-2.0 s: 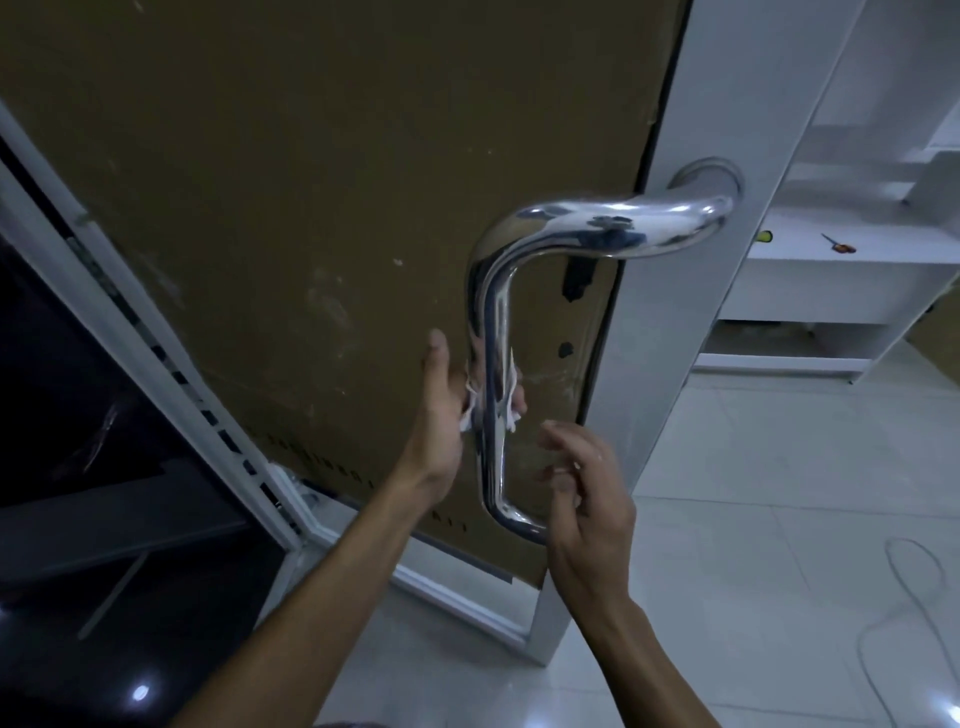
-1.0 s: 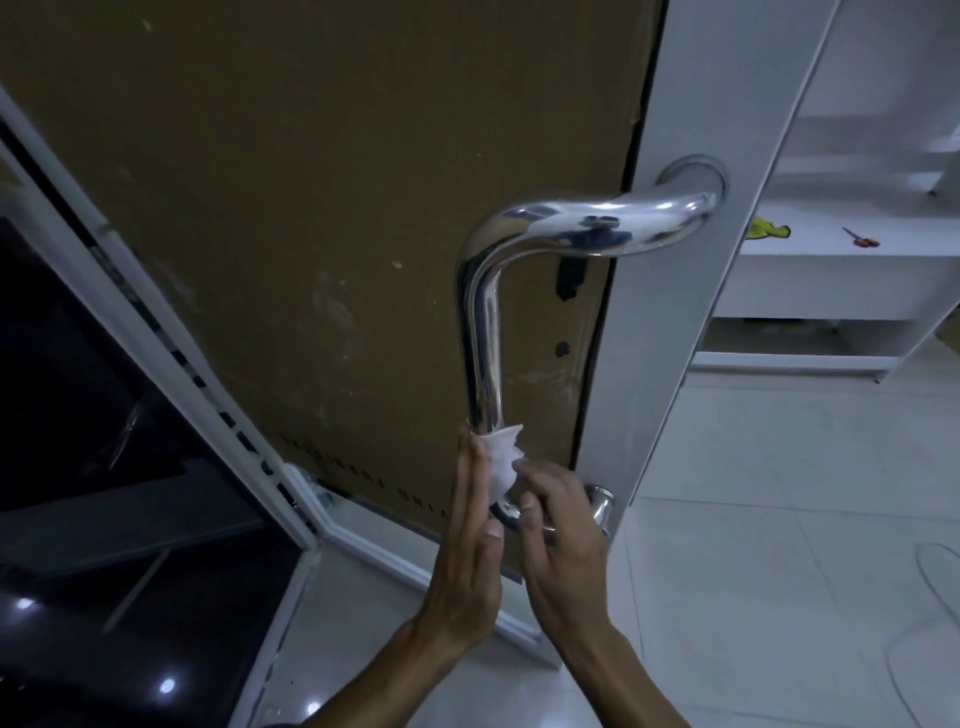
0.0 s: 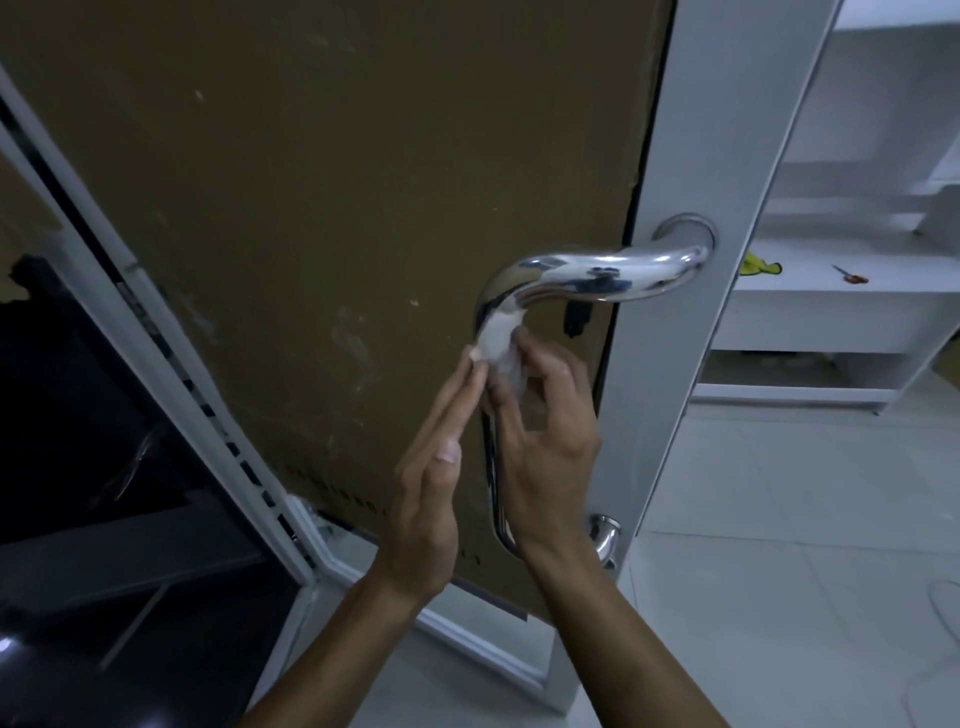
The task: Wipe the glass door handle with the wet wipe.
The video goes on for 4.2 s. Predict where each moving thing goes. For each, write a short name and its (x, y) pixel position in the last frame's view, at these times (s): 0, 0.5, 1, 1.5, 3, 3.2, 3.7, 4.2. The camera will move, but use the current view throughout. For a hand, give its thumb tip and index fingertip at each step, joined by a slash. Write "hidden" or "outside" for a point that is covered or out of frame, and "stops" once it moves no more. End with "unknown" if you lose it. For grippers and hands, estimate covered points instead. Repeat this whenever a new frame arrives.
white wet wipe: (498, 336) (511, 439) (517, 541) (630, 566) (645, 446) (653, 442) (631, 466) (609, 476)
left hand: (459, 423)/(479, 363) (431, 462)/(470, 421) (478, 533)/(503, 505) (606, 589)/(628, 559) (684, 516)/(668, 490) (686, 505)/(664, 473) (684, 511)/(654, 485) (668, 509)/(642, 487)
right hand: (499, 370)/(518, 335) (528, 440)/(524, 424) (533, 542)/(518, 525) (638, 565)/(624, 554) (645, 439)/(634, 437) (655, 435)/(643, 431) (638, 462)/(626, 461) (634, 493)/(621, 480)

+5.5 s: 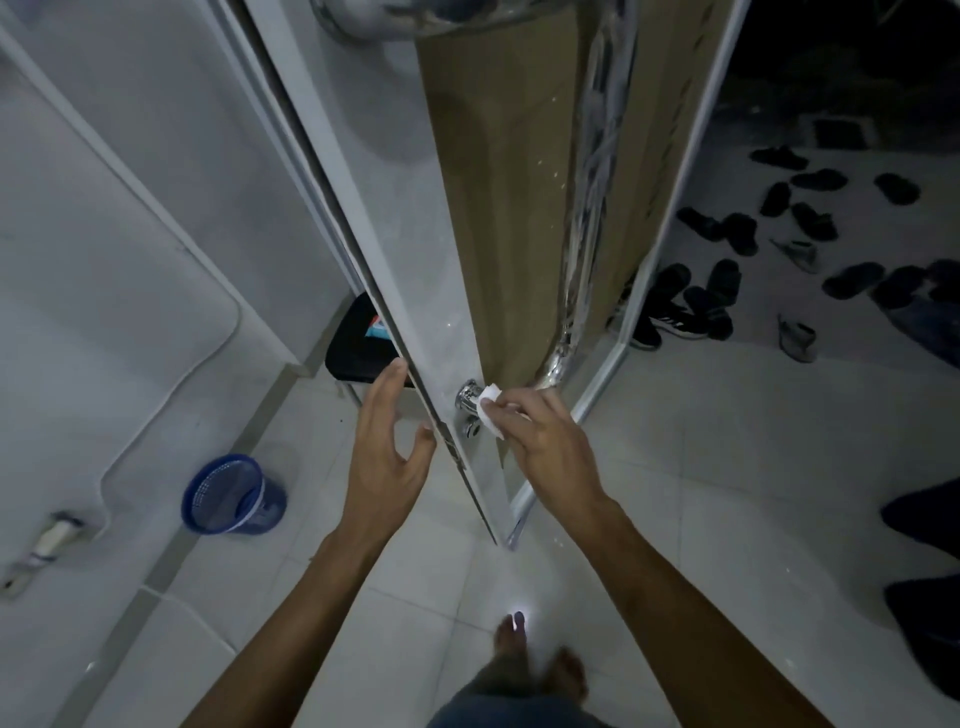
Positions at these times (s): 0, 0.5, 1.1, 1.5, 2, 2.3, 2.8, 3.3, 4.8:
white wet wipe: (490, 408) (506, 408) (489, 401) (509, 402) (546, 386) (544, 401) (565, 385) (570, 375) (528, 380)
left hand: (428, 420)/(403, 359) (430, 416)/(400, 358) (507, 451)/(492, 418) (540, 427)/(509, 407) (540, 398)/(522, 388) (555, 419)/(517, 389) (579, 404)/(532, 379) (587, 378)/(533, 368) (547, 379)/(492, 383)
right hand: (504, 433)/(486, 406) (524, 423)/(504, 398) (522, 435)/(493, 405) (516, 426)/(508, 389) (576, 393)/(556, 384) (621, 387)/(598, 398) (629, 313)/(605, 303) (633, 261)/(560, 273) (556, 280)/(524, 236)

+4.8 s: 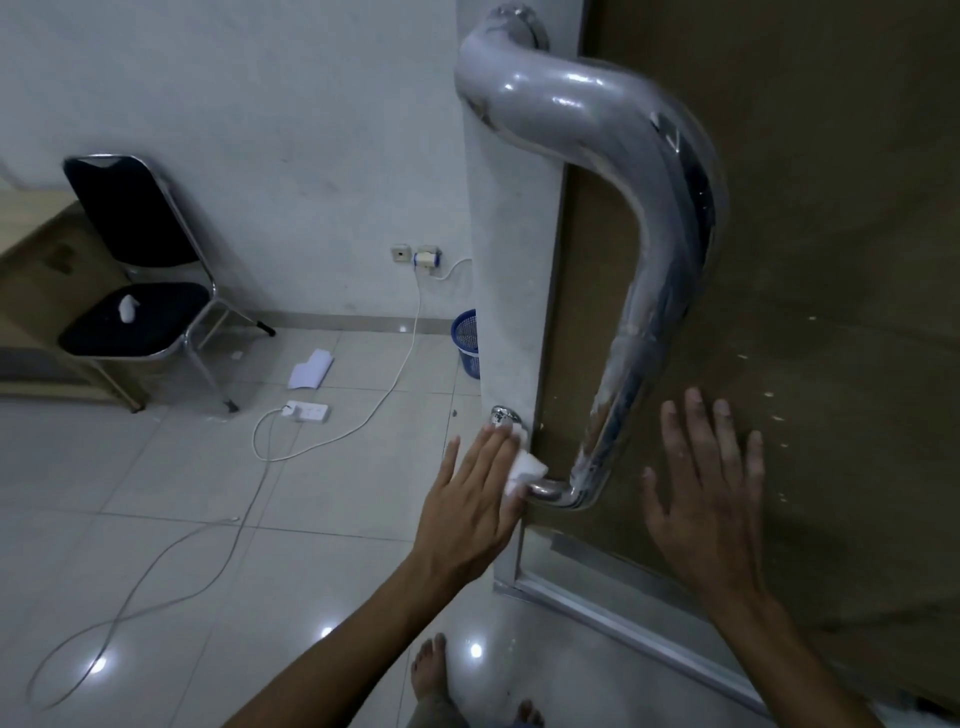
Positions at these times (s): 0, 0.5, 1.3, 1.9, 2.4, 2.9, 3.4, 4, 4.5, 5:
white wet wipe: (523, 464) (530, 455) (518, 455) (469, 442) (480, 457) (483, 449) (501, 482) (546, 486) (576, 501) (589, 504)
left hand: (521, 477)/(516, 433) (523, 462)/(512, 426) (527, 484)/(496, 433) (450, 416)/(504, 444) (453, 451)/(487, 454) (484, 442)/(494, 438) (496, 485)/(517, 480) (555, 506)/(532, 466) (574, 505)/(565, 467) (589, 506)/(566, 469)
right hand: (657, 465)/(680, 401) (663, 466)/(682, 402) (658, 468)/(676, 405) (663, 463)/(663, 410) (677, 472)/(661, 431) (710, 437)/(676, 410) (693, 446)/(662, 425) (695, 456)/(660, 433) (678, 462)/(644, 439) (671, 456)/(636, 431)

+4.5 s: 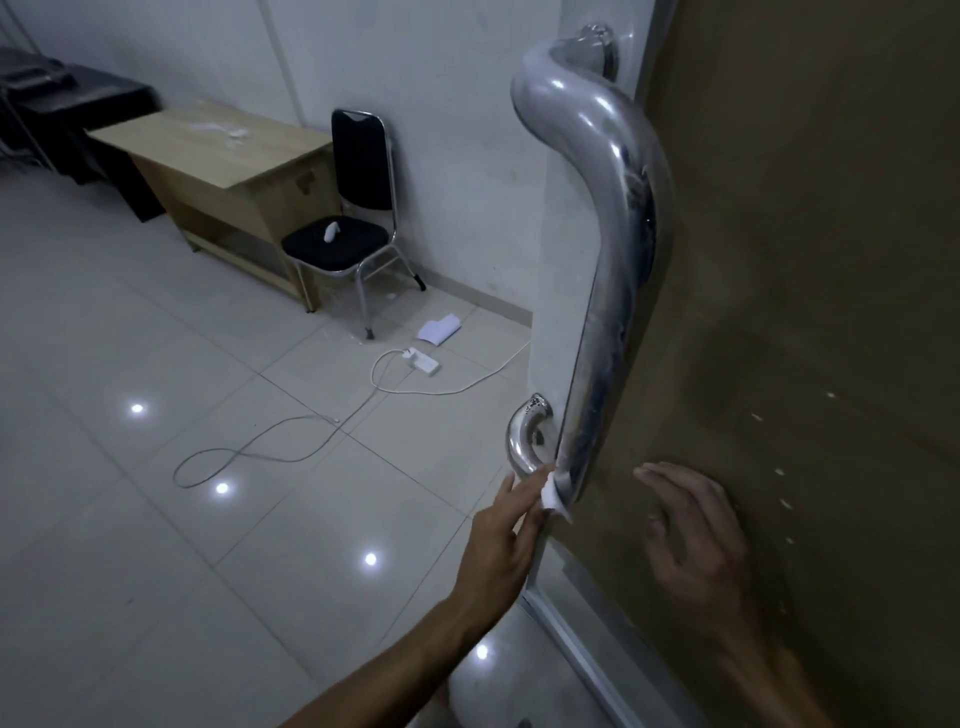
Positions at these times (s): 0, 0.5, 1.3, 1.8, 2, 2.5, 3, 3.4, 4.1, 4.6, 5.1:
white wet wipe: (554, 494) (559, 498) (530, 465) (551, 488) (532, 474) (533, 467) (532, 433) (511, 446) (521, 490) (547, 512) (518, 452)
left hand: (547, 495)/(559, 463) (553, 496)/(556, 462) (519, 479)/(536, 438) (552, 498)/(573, 467) (524, 484)/(541, 444) (525, 482)/(536, 437) (526, 463)/(521, 423) (499, 448)/(531, 451) (520, 484)/(539, 490) (547, 504)/(563, 510) (526, 472)/(533, 448)
right hand: (663, 503)/(642, 470) (647, 486)/(629, 453) (646, 503)/(643, 440) (643, 501)/(642, 439) (644, 488)/(646, 440) (643, 487)/(648, 448) (646, 491)/(642, 453) stops

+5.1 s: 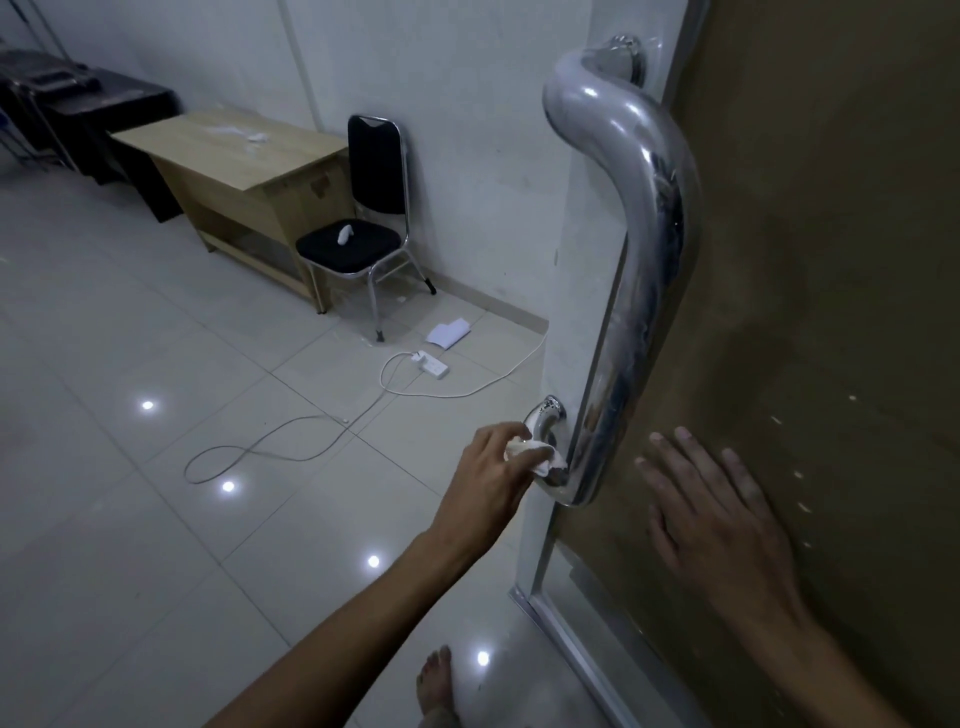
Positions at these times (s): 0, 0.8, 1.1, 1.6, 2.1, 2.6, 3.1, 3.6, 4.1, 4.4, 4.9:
white wet wipe: (533, 453) (555, 469) (569, 487) (554, 462) (555, 478) (548, 461) (549, 468) (570, 480) (603, 396) (631, 366) (691, 313)
left hand: (540, 473)/(547, 450) (544, 490)/(560, 454) (560, 479)/(589, 453) (537, 471)/(559, 449) (540, 490)/(561, 462) (534, 471)/(549, 438) (533, 481)/(548, 448) (560, 485)/(564, 447) (594, 425)/(571, 370) (613, 411)/(601, 347) (645, 360)/(655, 319)
right hand: (664, 499)/(655, 455) (662, 497)/(655, 458) (661, 499)/(654, 458) (660, 501)/(650, 458) (660, 499)/(651, 458) (659, 500)/(651, 460) (661, 503)/(652, 460) (660, 498)/(641, 457) (675, 479)/(673, 435) (666, 456)/(673, 400) (662, 384)/(691, 325)

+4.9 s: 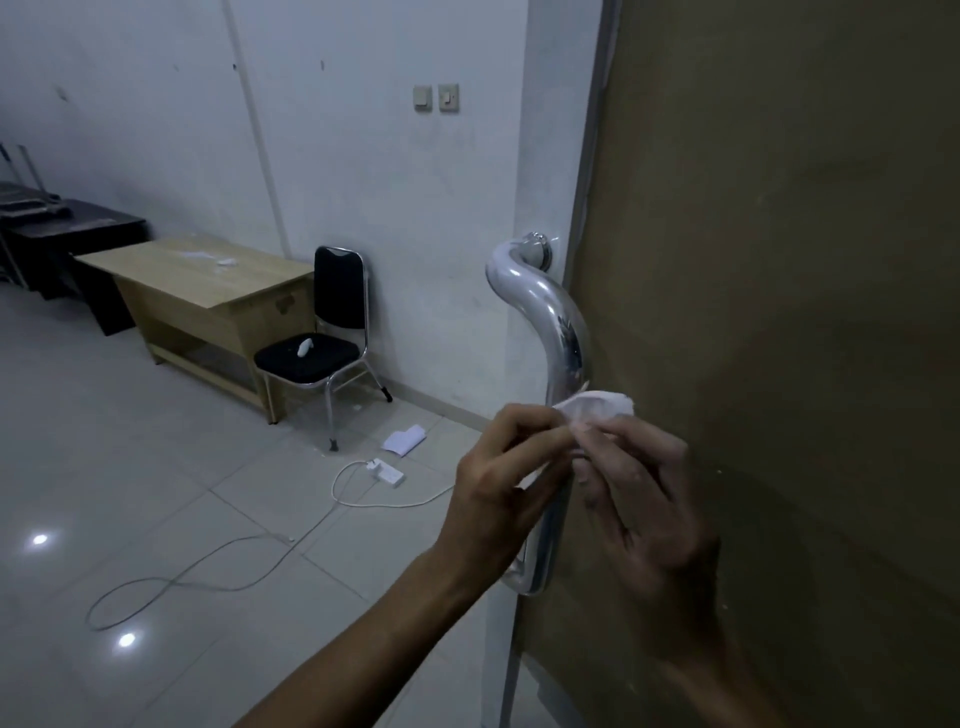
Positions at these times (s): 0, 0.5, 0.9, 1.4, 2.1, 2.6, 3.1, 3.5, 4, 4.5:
white wet wipe: (594, 408) (565, 356) (559, 352) (515, 284) (488, 279) (484, 259) (524, 251) (527, 239) (522, 231) (492, 293)
left hand: (569, 444)/(573, 414) (521, 395)/(534, 362) (437, 329)/(468, 302) (435, 279)/(475, 262) (403, 266)/(456, 265) (419, 213)/(452, 190) (501, 257)/(526, 214) (497, 226)/(525, 233) (513, 220)/(515, 265) (488, 277)/(516, 268)
right hand: (580, 460)/(592, 416) (559, 389)/(581, 339) (555, 376)/(584, 319) (520, 324)/(518, 277) (499, 264)/(479, 250) (485, 234)/(477, 249) (537, 259)/(516, 242) (578, 234)/(559, 214) (584, 267)/(563, 255) (584, 278)/(564, 270)

